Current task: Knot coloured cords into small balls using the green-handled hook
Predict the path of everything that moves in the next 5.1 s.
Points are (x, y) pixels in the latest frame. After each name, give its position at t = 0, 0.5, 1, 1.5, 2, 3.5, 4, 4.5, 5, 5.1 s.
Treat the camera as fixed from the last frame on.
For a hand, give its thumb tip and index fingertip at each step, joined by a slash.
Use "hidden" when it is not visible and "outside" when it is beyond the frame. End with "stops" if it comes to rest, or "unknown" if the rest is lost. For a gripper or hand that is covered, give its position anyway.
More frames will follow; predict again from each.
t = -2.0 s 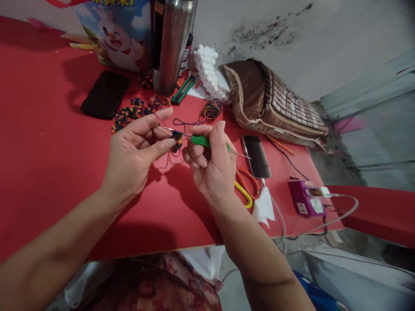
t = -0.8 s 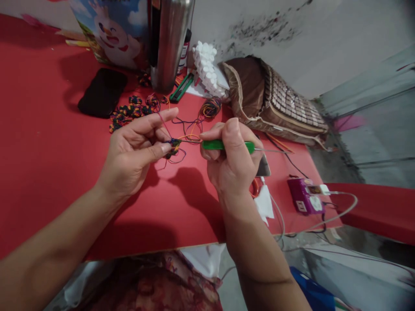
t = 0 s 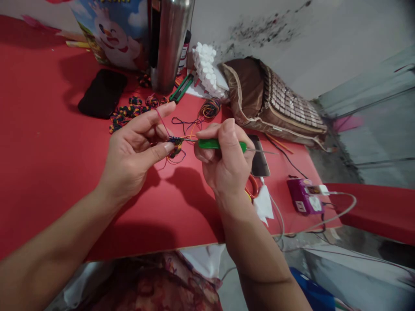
green-handled hook: (220, 145) (224, 147) (221, 149) (202, 144) stops
small knotted ball of coloured cord: (175, 147) (176, 147) (177, 150) (177, 143) (177, 143) (173, 139) stops
left hand: (182, 144)/(176, 104) (182, 146)/(177, 104) (187, 146)/(182, 110) (181, 146)/(166, 85) (181, 142)/(166, 95) (175, 137)/(154, 98) (171, 134)/(146, 90) (172, 134)/(149, 87) stops
right hand: (235, 110)/(197, 135) (241, 107)/(200, 142) (227, 116)/(197, 142) (199, 129)/(185, 132) (196, 130)/(185, 130) (191, 132)/(181, 124) (187, 131)/(173, 131) (195, 130)/(180, 128) (196, 126)/(178, 124) (194, 127)/(175, 126)

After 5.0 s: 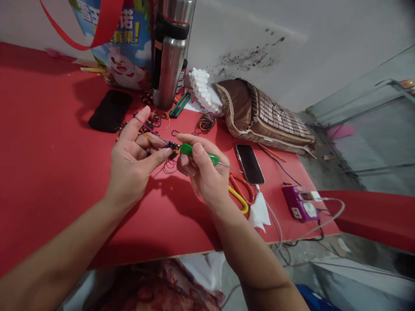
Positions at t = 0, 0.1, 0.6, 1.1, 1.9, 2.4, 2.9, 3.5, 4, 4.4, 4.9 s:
green-handled hook: (198, 155) (197, 154) (198, 156) (196, 167) (193, 163) (201, 160) (205, 160) (209, 161) (210, 162) (211, 163) (214, 160)
small knotted ball of coloured cord: (173, 150) (172, 151) (172, 152) (168, 153) (174, 154) (171, 149) (169, 148) (166, 148) (164, 150) (163, 152) (163, 155)
left hand: (174, 147)/(153, 109) (174, 147)/(154, 109) (176, 147)/(154, 108) (175, 149)/(153, 106) (179, 155)/(164, 119) (174, 148)/(158, 116) (174, 146)/(157, 112) (173, 147)/(158, 111) (172, 148)/(160, 112) (169, 148)/(162, 116) (169, 151)/(169, 123)
right hand: (192, 141)/(177, 140) (190, 142)/(175, 140) (191, 147)/(178, 147) (181, 167)/(173, 154) (181, 159)/(172, 146) (192, 153)/(179, 143) (194, 152)/(175, 143) (196, 153)/(182, 146) (196, 153)/(182, 147) (197, 154)/(184, 150) (201, 149)/(189, 151)

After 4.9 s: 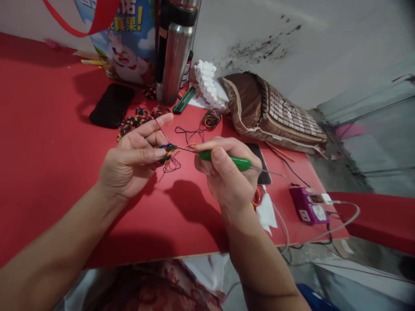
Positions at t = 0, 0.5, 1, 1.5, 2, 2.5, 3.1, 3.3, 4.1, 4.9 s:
green-handled hook: (224, 160) (209, 152) (205, 148) (202, 150) (205, 149) (206, 148) (200, 153) (201, 155) (213, 152) (222, 150)
small knotted ball of coloured cord: (167, 153) (180, 149) (181, 147) (179, 149) (180, 147) (181, 146) (179, 150) (181, 148) (185, 164) (184, 165)
left hand: (174, 149)/(173, 118) (184, 149)/(168, 112) (184, 148)/(166, 115) (182, 148)/(165, 114) (182, 146)/(167, 110) (181, 147)/(164, 112) (185, 150)/(173, 118) (183, 151)/(173, 121) (187, 164)/(187, 125) (186, 166)/(190, 125)
right hand: (210, 147)/(196, 149) (206, 133)/(190, 139) (202, 132)/(188, 135) (200, 131)/(184, 138) (205, 128)/(185, 139) (211, 123)/(187, 137) (190, 140)/(180, 143) (194, 140)/(184, 137) (210, 119)/(196, 155) (226, 117)/(203, 154)

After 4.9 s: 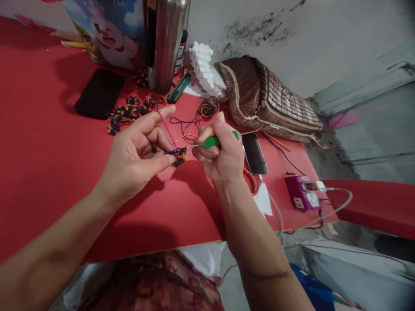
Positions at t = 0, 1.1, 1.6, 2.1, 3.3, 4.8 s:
green-handled hook: (219, 139) (218, 152) (202, 150) (187, 172) (203, 164) (207, 143)
small knotted ball of coloured cord: (178, 155) (173, 154) (168, 144) (167, 140) (170, 148) (180, 146)
left hand: (181, 157)/(184, 112) (181, 151)/(178, 116) (178, 144)/(166, 119) (180, 136)/(165, 100) (174, 146)/(182, 115) (180, 147)/(176, 110)
right hand: (223, 102)/(198, 143) (198, 124)/(184, 152) (185, 139)/(171, 145) (159, 159)/(161, 140) (183, 144)/(182, 162) (214, 114)/(179, 133)

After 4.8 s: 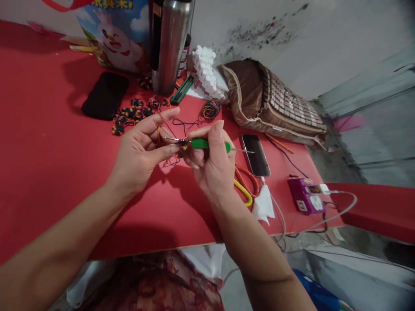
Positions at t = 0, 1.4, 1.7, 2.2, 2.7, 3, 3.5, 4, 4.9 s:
green-handled hook: (209, 144) (196, 163) (202, 150) (208, 150) (216, 151) (221, 151) (225, 147) (208, 140) (219, 142)
small knotted ball of coloured cord: (183, 147) (172, 148) (175, 143) (172, 140) (172, 141) (172, 144) (172, 148) (175, 139) (173, 141)
left hand: (182, 148)/(179, 112) (180, 142)/(167, 114) (181, 145)/(169, 115) (181, 135)/(167, 111) (179, 140)/(168, 110) (179, 142)/(172, 112) (179, 147)/(176, 116) (182, 137)/(167, 108) (183, 140)/(171, 110)
right hand: (216, 116)/(182, 134) (174, 151)/(165, 140) (203, 141)/(182, 133) (207, 137)/(186, 134) (212, 132)/(192, 137) (216, 131)/(192, 138) (225, 117)/(203, 140) (219, 110)/(191, 129) (228, 115)/(190, 132)

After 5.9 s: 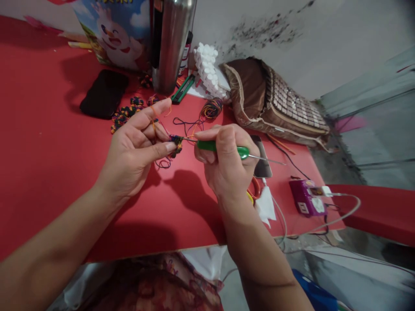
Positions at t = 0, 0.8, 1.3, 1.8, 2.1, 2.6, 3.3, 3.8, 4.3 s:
green-handled hook: (222, 149) (226, 152) (227, 153) (219, 149) (206, 150) (197, 145) (199, 143) (199, 141) (196, 141)
left hand: (191, 148)/(174, 103) (179, 149)/(175, 99) (179, 149)/(178, 100) (182, 148)/(175, 98) (183, 146)/(174, 113) (180, 141)/(169, 105) (181, 142)/(169, 106) (176, 141)/(158, 95) (176, 139)/(161, 93)
right hand: (224, 124)/(199, 136) (221, 126)/(198, 140) (219, 128)/(194, 144) (216, 128)/(194, 139) (210, 130)/(188, 137) (194, 128)/(183, 139) (203, 123)/(187, 131) (203, 120)/(181, 126) (195, 120)/(179, 129)

